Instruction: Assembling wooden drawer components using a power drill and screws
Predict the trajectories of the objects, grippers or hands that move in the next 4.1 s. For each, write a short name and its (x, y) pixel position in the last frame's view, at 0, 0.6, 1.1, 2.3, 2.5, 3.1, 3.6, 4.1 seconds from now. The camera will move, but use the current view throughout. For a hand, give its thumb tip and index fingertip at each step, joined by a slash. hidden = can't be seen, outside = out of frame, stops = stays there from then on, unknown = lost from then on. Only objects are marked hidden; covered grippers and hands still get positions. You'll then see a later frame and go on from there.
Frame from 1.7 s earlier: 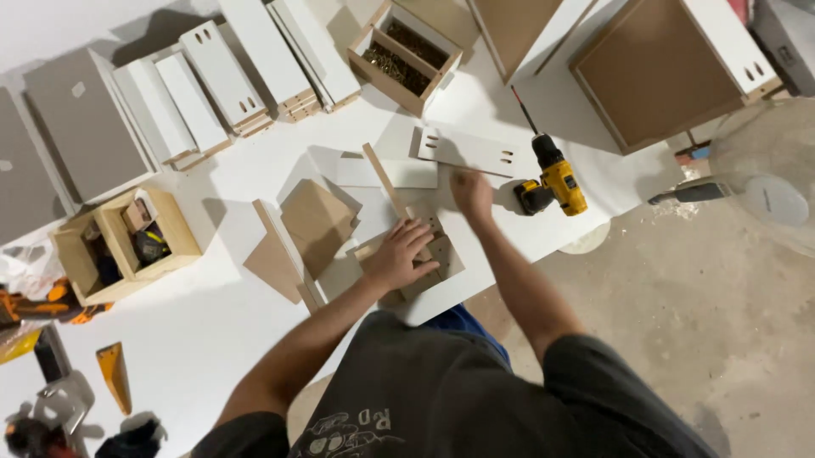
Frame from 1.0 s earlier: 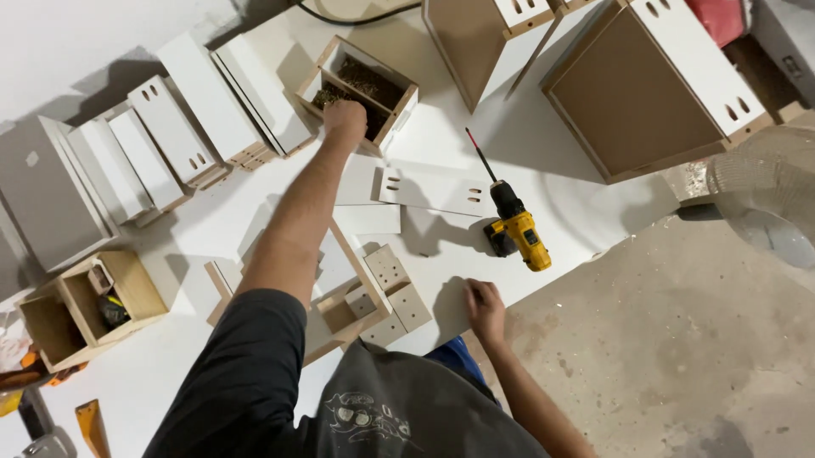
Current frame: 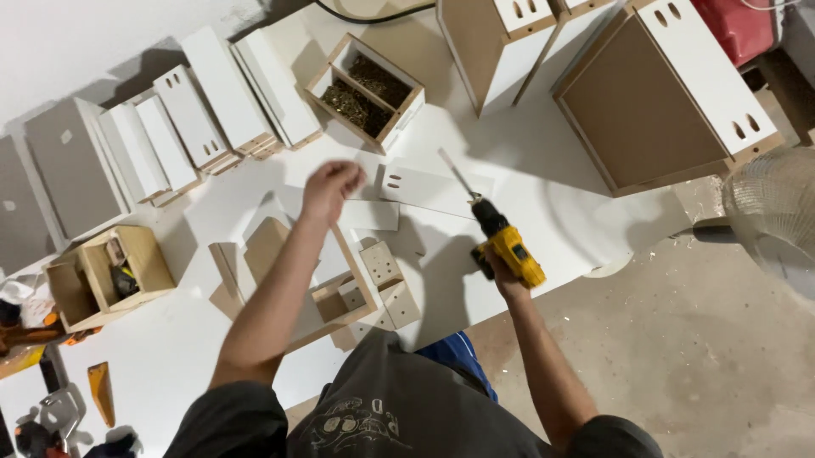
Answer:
yellow and black cordless drill: (506, 246) (410, 385) outside (441, 328) (447, 312) (452, 302) stops
U-shaped wooden drawer frame: (334, 324) (334, 324) (334, 324) (317, 323) stops
small brass screw: hidden (272, 313) (272, 368) (412, 222) (417, 206) hidden hidden hidden
left hand: (359, 168)/(353, 164) (266, 308)/(265, 300) (265, 368)/(269, 357) (341, 321)/(352, 295) (348, 324)/(365, 290) (349, 315)/(384, 280) (351, 315)/(392, 278) (353, 313)/(398, 277)
right hand: (487, 237)/(497, 238) (397, 371)/(406, 369) outside/(362, 457) (420, 325)/(433, 322) (427, 305)/(439, 303) (341, 337)/(362, 333) (324, 314)/(365, 306) (389, 340)/(416, 342)

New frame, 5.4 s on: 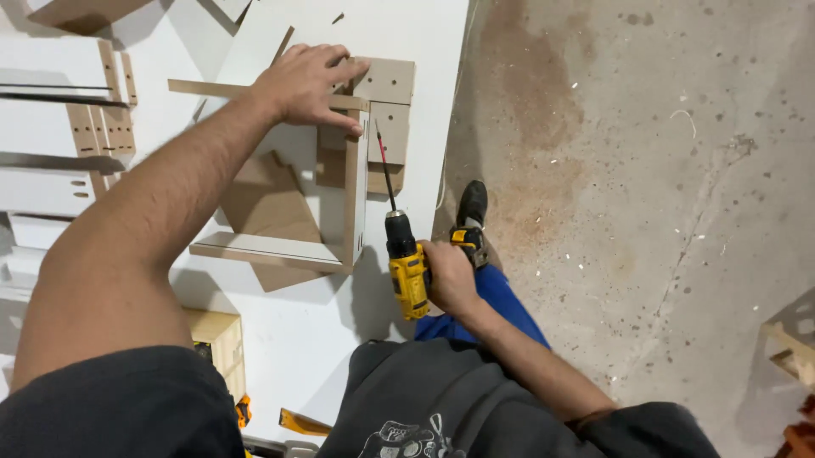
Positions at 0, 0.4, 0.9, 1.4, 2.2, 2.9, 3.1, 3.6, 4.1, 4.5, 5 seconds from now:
yellow and black cordless drill: (407, 271) (403, 272) (399, 265) (398, 264) (394, 255) (395, 251) (396, 250) stops
left hand: (362, 132)/(369, 63) (364, 132)/(370, 63) (362, 133)/(368, 66) (363, 134)/(369, 67) (365, 135)/(361, 83) (363, 135)/(366, 56) (363, 136)/(367, 57) (364, 135)/(368, 56) (364, 137)/(368, 58) (365, 136)/(375, 72) (363, 139)/(375, 73)
right hand: (419, 263)/(417, 250) (423, 264)/(416, 246) (421, 256)/(413, 239) (420, 256)/(412, 241) (420, 243)/(412, 234) (414, 237)/(417, 246) (415, 237)/(418, 248) (411, 239)/(416, 247) (412, 238)/(415, 246) (411, 238)/(416, 246) (415, 236)/(413, 236)

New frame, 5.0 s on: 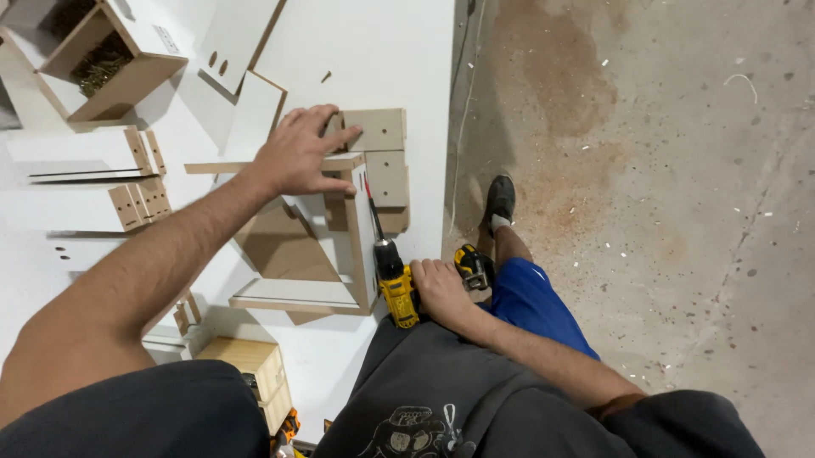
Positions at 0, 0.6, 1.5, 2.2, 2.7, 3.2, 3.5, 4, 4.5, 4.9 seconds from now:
yellow and black cordless drill: (396, 288) (508, 300) (534, 374) (558, 426) (556, 442) (455, 366) (430, 331) (419, 303) (416, 301) (411, 303)
small brass screw: (326, 76) (319, 76) (364, 313) outside (366, 456) (378, 284) (375, 209) (370, 168) (372, 168) (365, 173)
left hand: (354, 198)/(361, 130) (326, 85)/(313, 69) (365, 319)/(354, 313) outside outside/(367, 457) (374, 283)/(373, 279) (340, 214)/(341, 213) (333, 197)/(346, 146) (335, 194)/(313, 155) (336, 189)/(312, 157)
right hand: (419, 273)/(418, 273) (508, 292)/(505, 273) (517, 390)/(510, 373) (533, 436)/(532, 428) (522, 457)/(518, 441) (462, 379)/(450, 341) (454, 326)/(438, 313) (444, 294)/(429, 279) (437, 283)/(427, 274) (436, 283)/(423, 274)

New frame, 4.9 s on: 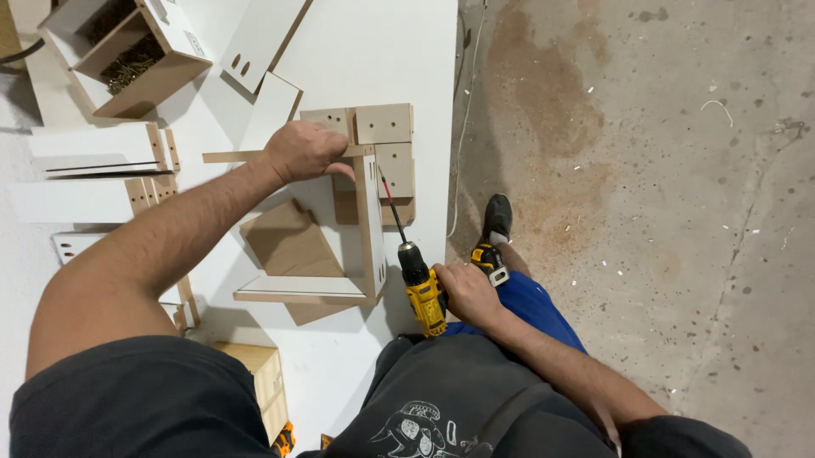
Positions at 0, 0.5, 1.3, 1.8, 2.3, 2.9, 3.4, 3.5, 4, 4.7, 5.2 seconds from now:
yellow and black cordless drill: (423, 295) (420, 293) (409, 286) (408, 283) (407, 282) (407, 281) (408, 279) (413, 282) (494, 282) (532, 162) outside
U-shaped wooden drawer frame: (368, 226) (370, 227) (369, 226) (372, 224) (371, 225) (371, 224) (370, 225) (370, 227) (371, 222) (367, 237) (398, 231)
left hand: (354, 182)/(332, 153) (355, 182)/(330, 154) (356, 182)/(332, 153) (357, 179)/(332, 152) (358, 180)/(333, 153) (358, 180)/(333, 155) (358, 181)/(333, 155) (357, 183)/(332, 156) (356, 182)/(337, 147) (385, 183)/(365, 174) (382, 153)/(380, 161)
right hand: (446, 275)/(434, 267) (443, 274)/(429, 267) (433, 263)/(424, 265) (426, 260)/(428, 270) (425, 259)/(430, 271) (426, 259)/(429, 270) (427, 259)/(421, 257) (432, 263)/(426, 258) (496, 283)/(497, 252) (503, 187)/(517, 159) (372, 26)/(369, 26)

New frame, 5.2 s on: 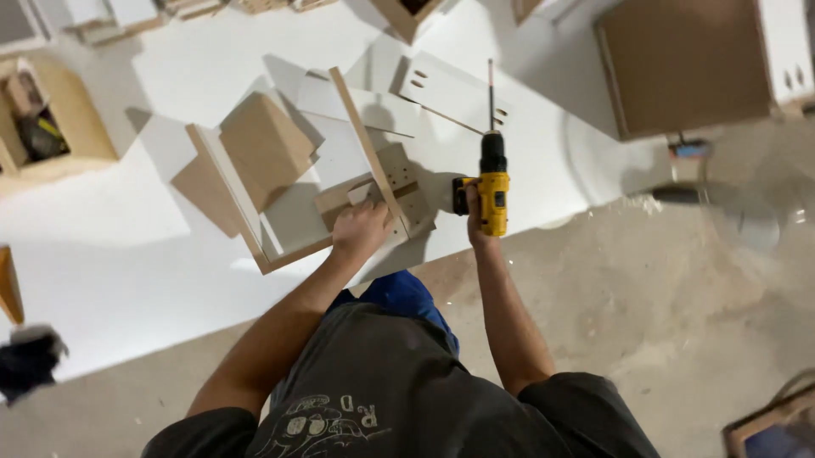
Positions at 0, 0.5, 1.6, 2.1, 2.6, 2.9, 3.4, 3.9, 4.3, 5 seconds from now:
yellow and black cordless drill: (493, 191) (519, 174) (515, 165) (516, 170) (494, 182) (466, 229) (346, 331) (314, 380) (301, 313) (291, 280)
U-shaped wooden drawer frame: (318, 243) (338, 242) (338, 243) (336, 246) (333, 228) (332, 224) (332, 224) (332, 224) (317, 219) (312, 210)
left hand: (386, 218)/(379, 218) (298, 227)/(288, 217) (294, 206)/(294, 211) (293, 210)/(292, 217) (289, 211)/(287, 214) (352, 229)/(335, 234) (334, 310)/(326, 312) (326, 367)/(319, 360) (357, 231)/(389, 198) (356, 224)/(380, 194)
right hand: (470, 188)/(469, 183) (491, 169)/(500, 152) (490, 159)/(495, 147) (488, 162)/(493, 148) (473, 177)/(473, 182) (444, 230)/(449, 222) (339, 329)/(353, 309) (301, 380)/(320, 348) (310, 325)/(325, 308) (307, 294)/(313, 287)

